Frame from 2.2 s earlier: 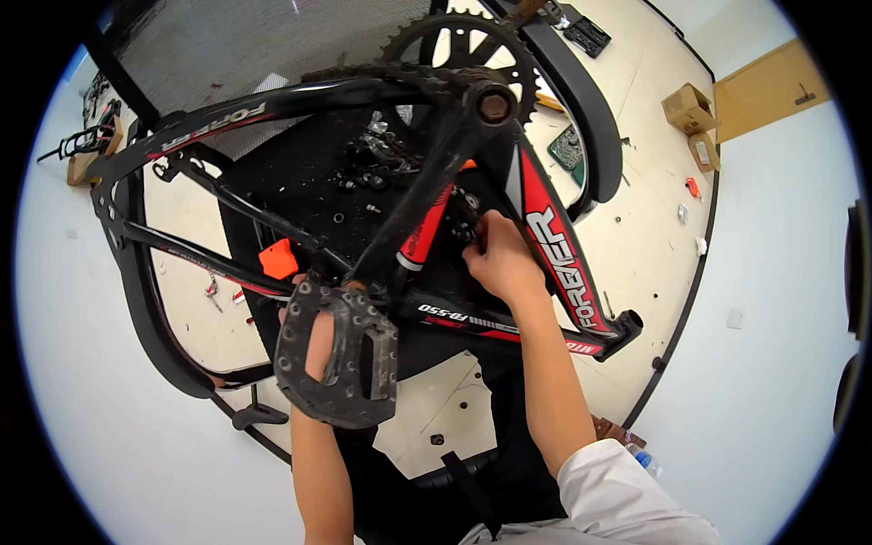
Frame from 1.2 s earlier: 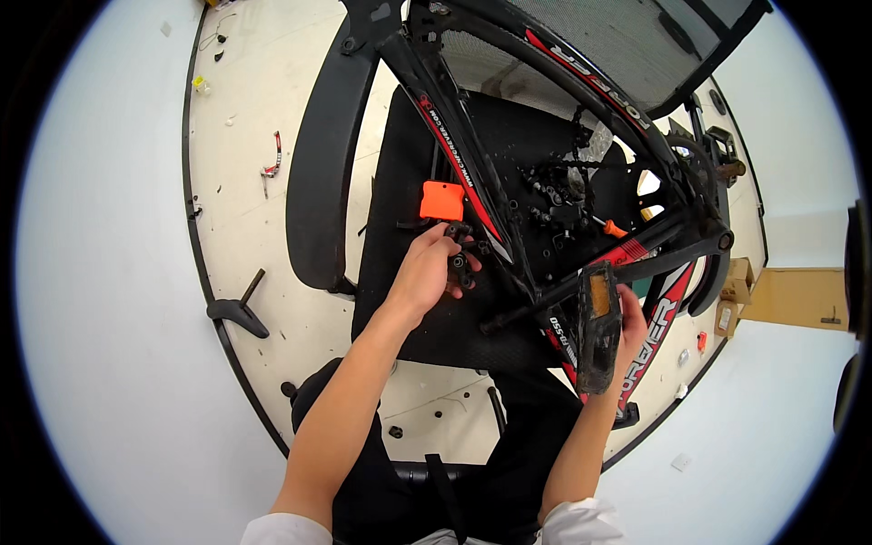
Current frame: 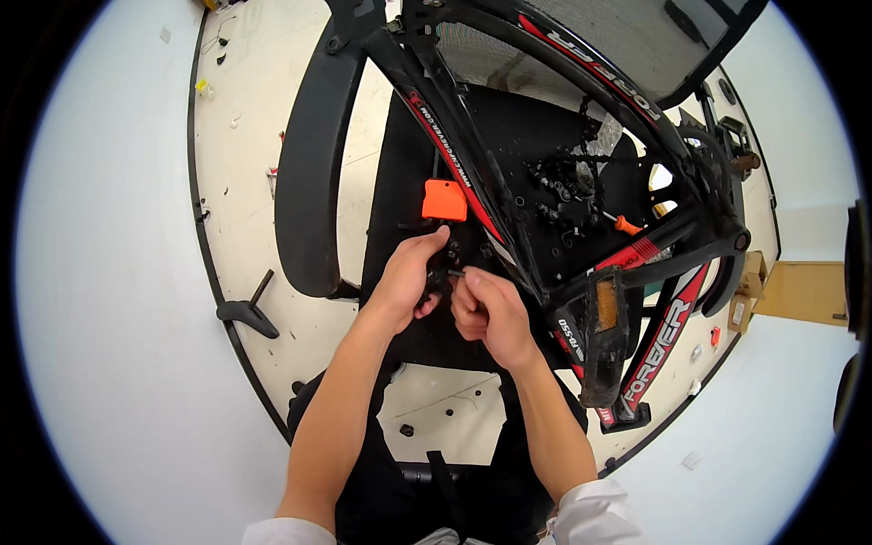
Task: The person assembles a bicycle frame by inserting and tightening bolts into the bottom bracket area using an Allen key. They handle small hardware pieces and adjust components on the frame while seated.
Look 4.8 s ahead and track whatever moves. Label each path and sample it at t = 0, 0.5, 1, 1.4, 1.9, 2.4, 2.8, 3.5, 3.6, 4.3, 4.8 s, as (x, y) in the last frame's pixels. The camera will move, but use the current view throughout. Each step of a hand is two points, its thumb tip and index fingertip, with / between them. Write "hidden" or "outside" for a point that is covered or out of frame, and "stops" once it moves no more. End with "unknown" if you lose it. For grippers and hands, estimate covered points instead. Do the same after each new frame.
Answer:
black brake caliper: (440, 266) (420, 271) (429, 280) (430, 279) (458, 265) (457, 262) (455, 260) (458, 273) (459, 272) (445, 280) (439, 274)
black Allen key: (456, 274) (448, 266) (448, 265) (448, 266) hidden hidden hidden hidden hidden hidden (459, 244)
left hand: (441, 223)/(451, 259) (421, 227)/(427, 270) (425, 235)/(430, 277) (424, 230)/(432, 270) (436, 237)/(443, 245) (440, 254)/(440, 252) (433, 266)/(444, 251) (428, 250)/(445, 269) (430, 249)/(449, 275) (419, 254)/(427, 280) (428, 274)/(425, 287)
right hand: (467, 272)/(475, 307) (458, 265)/(457, 298) (454, 265)/(455, 291) (452, 269)/(453, 286) (442, 282)/(457, 264) (448, 274)/(457, 267) (439, 273)/(448, 259) (434, 281)/(448, 259) (436, 277)/(451, 258) (431, 285)/(440, 274) (454, 257)/(444, 270)

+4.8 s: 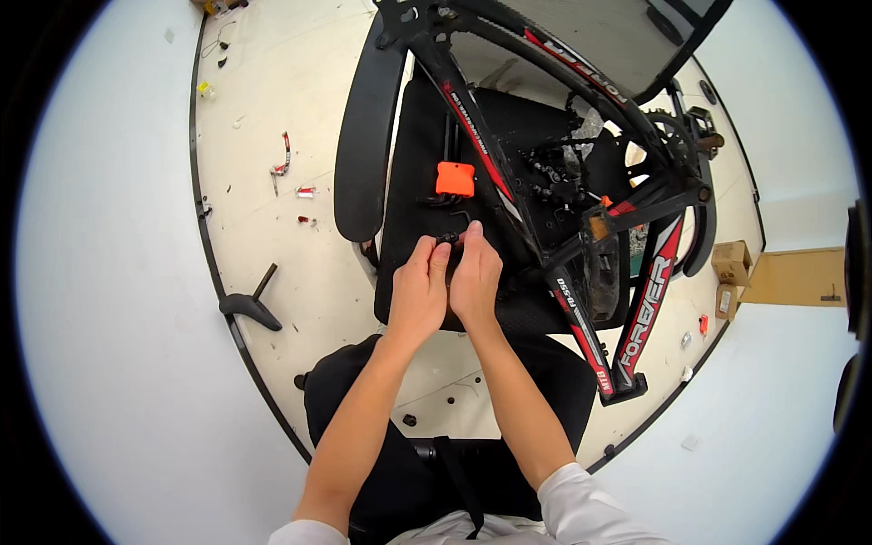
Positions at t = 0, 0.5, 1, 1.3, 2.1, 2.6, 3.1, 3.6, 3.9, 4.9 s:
black brake caliper: (450, 245) (447, 245) (451, 248) (449, 249) (435, 255) (449, 263) (432, 259) (432, 250) (433, 257) (436, 258)
black Allen key: (465, 218) (465, 218) (465, 218) (465, 218) (465, 218) (465, 218) (482, 218) (448, 233) (446, 230) (446, 240)
left hand: (441, 244)/(437, 259) (436, 241)/(436, 257) (436, 238)/(439, 260) (436, 238)/(438, 260) (421, 243)/(420, 259) (425, 250)/(425, 255) (408, 215)/(432, 233) (422, 210)/(435, 241) (424, 219)/(438, 246) (432, 219)/(439, 246)
right hand: (464, 228)/(453, 245) (462, 213)/(455, 249) (463, 228)/(459, 253) (462, 229)/(459, 254) (441, 244)/(437, 269) (436, 239)/(433, 287) (460, 238)/(473, 227) (458, 231)/(456, 237) (452, 228)/(455, 236) (450, 250)/(454, 244)

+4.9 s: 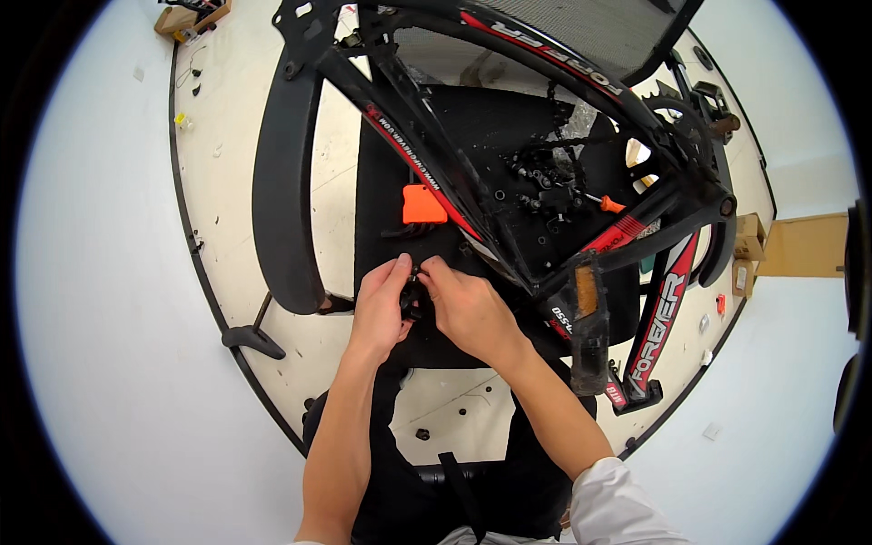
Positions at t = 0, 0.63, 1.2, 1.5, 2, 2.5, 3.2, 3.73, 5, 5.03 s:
black brake caliper: (413, 293) (400, 292) (394, 294) (391, 308) (409, 363) (434, 363) (445, 368) (439, 369) (463, 248) (462, 247)
black Allen key: (421, 272) (416, 278) (409, 282) (435, 299) hidden hidden hidden hidden hidden hidden
left hand: (403, 250)/(416, 279) (390, 244)/(400, 278) (383, 252)/(394, 279) (390, 270)/(390, 291) (421, 331)/(429, 341) (454, 348)/(458, 359) (456, 357)/(463, 360) (452, 358)/(449, 365) (482, 247)/(474, 246) (480, 246)/(471, 246)
right hand: (427, 282)/(431, 275) (421, 286)/(441, 304) (411, 292)/(431, 309) (405, 299)/(443, 303) (409, 302)/(427, 301) (416, 302)/(426, 265) (421, 314)/(420, 268) (417, 314)/(417, 269) (539, 220)/(558, 227) (540, 217)/(558, 226)

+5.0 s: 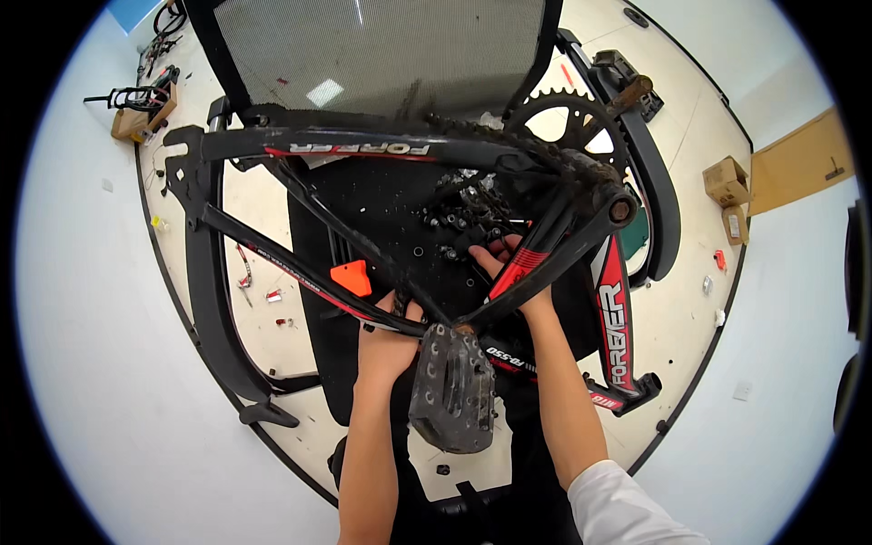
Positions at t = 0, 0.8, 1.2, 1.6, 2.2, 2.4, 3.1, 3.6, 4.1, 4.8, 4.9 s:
black brake caliper: (401, 305) (398, 312) (392, 340) (388, 336) hidden hidden hidden (382, 343) (363, 340) stops
black Allen key: hidden hidden hidden hidden hidden hidden hidden (419, 404) (384, 331) stops
small silver bolt: hidden hidden hidden hidden hidden hidden hidden (397, 401) (362, 327) stops
left hand: (415, 301)/(411, 301) (391, 309)/(389, 304) (377, 328)/(379, 326) (381, 329)/(375, 325) (382, 335)/(380, 332) (366, 336)/(362, 333) (392, 332)/(386, 323) (373, 341)/(372, 331) (365, 338)/(363, 332) stops
right hand: (471, 254)/(495, 255) (463, 254)/(470, 234) (454, 256)/(456, 244) (499, 236)/(499, 229) (511, 287)/(516, 282) (504, 287)/(509, 275) (515, 324)/(516, 315) (409, 397)/(403, 388) (371, 331)/(368, 322) stops

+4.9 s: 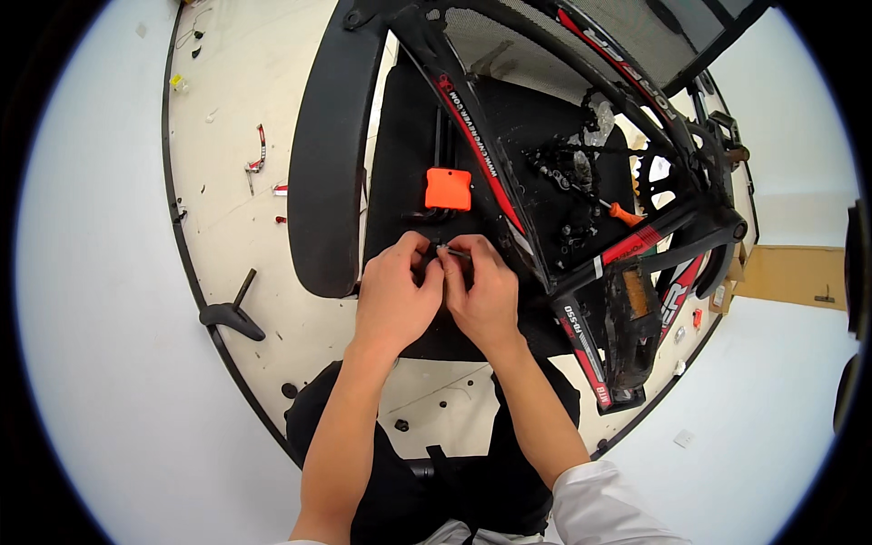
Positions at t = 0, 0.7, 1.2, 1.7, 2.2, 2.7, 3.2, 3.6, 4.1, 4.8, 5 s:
black Allen key: (459, 253) (465, 257) (477, 259) (491, 269) (494, 266) (482, 248) (483, 259) (484, 268) (471, 264) (471, 324) (456, 332)
small silver bolt: (443, 248) (443, 249) (448, 250) (446, 254) (449, 252) (459, 256) (457, 256) (455, 256) (454, 257) (453, 252) (448, 252)
left hand: (433, 261)/(426, 253) (437, 263)/(432, 248) (426, 248)/(429, 244) (429, 245)/(437, 238) (447, 254)/(452, 232) (455, 268)/(450, 236) (457, 263)/(454, 239) (445, 244)/(452, 240) (447, 245)/(455, 246) (457, 258)/(452, 239) (451, 252)/(449, 238)
right hand: (444, 253)/(454, 248) (447, 249)/(457, 264) (444, 255)/(452, 246) (451, 265)/(456, 252) (458, 259)/(455, 253) (471, 247)/(460, 271) (473, 239)/(464, 286) (460, 264)/(461, 272) (471, 267)/(462, 293) (480, 262)/(471, 295) (473, 265)/(455, 294)

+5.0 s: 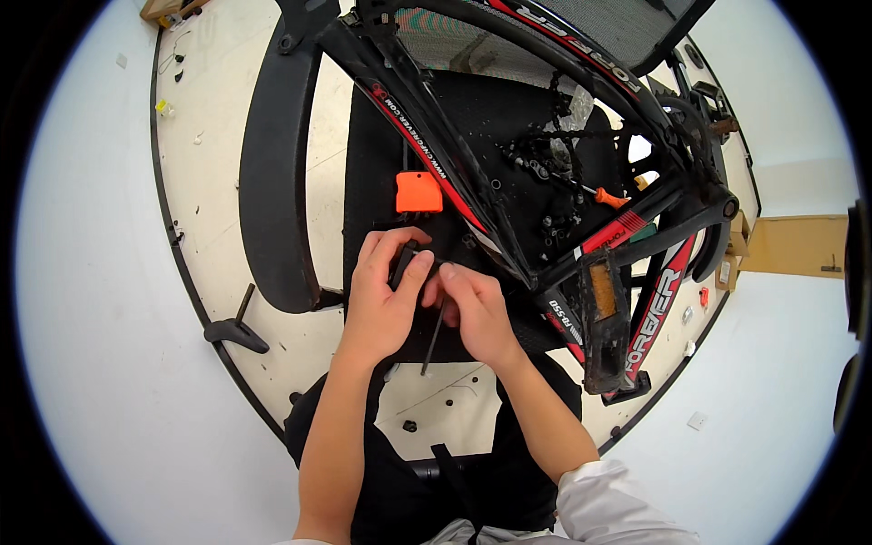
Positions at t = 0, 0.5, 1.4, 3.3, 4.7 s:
black brake caliper: (407, 266) (400, 275) (402, 270) (420, 281) (422, 285)
black Allen key: (435, 335) (467, 289) (477, 273) (500, 300) (502, 309)
small silver bolt: (420, 256) (411, 257) (410, 252) (428, 267) (432, 272)
left hand: (424, 256)/(422, 242) (399, 252)/(420, 250) (391, 257)/(417, 240) (419, 269)/(435, 256) (409, 287)/(438, 258)
right hand: (446, 267)/(432, 297) (492, 289)/(477, 286) (488, 278)/(479, 263) (439, 271)/(447, 280) (442, 283)/(452, 286)

